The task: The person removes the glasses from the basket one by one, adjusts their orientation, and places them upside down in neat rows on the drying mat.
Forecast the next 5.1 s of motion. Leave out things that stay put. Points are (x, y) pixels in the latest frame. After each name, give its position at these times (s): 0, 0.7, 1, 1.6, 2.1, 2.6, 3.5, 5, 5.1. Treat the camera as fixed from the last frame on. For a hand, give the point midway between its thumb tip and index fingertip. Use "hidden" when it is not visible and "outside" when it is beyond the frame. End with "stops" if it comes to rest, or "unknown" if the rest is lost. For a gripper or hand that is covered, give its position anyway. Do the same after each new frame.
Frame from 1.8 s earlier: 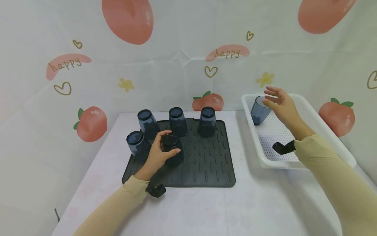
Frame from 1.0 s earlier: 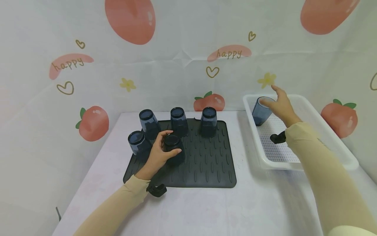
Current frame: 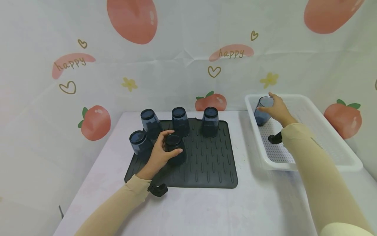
translucent blue drinking glass: (263, 111) (263, 112) (264, 112) (268, 118) (273, 126) (276, 132) (282, 122) (250, 117) (248, 118)
left hand: (175, 141) (175, 141) (175, 141) (175, 141) (175, 141) (175, 141) (173, 136) (190, 124) (193, 124)
right hand: (263, 99) (263, 101) (263, 101) (265, 109) (270, 119) (274, 124) (284, 113) (264, 115) (262, 117)

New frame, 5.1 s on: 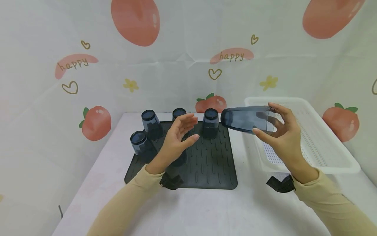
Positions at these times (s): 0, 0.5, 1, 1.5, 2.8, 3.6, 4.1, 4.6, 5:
translucent blue drinking glass: (248, 119) (237, 127) (228, 134) (226, 138) (221, 142) (209, 145) (206, 143) (207, 143) (209, 147)
left hand: (194, 125) (202, 127) (207, 127) (210, 134) (203, 137) (203, 134) (203, 133) (207, 133) (212, 138)
right hand: (261, 119) (252, 127) (243, 134) (240, 137) (231, 147) (229, 153) (228, 167) (228, 172) (229, 172)

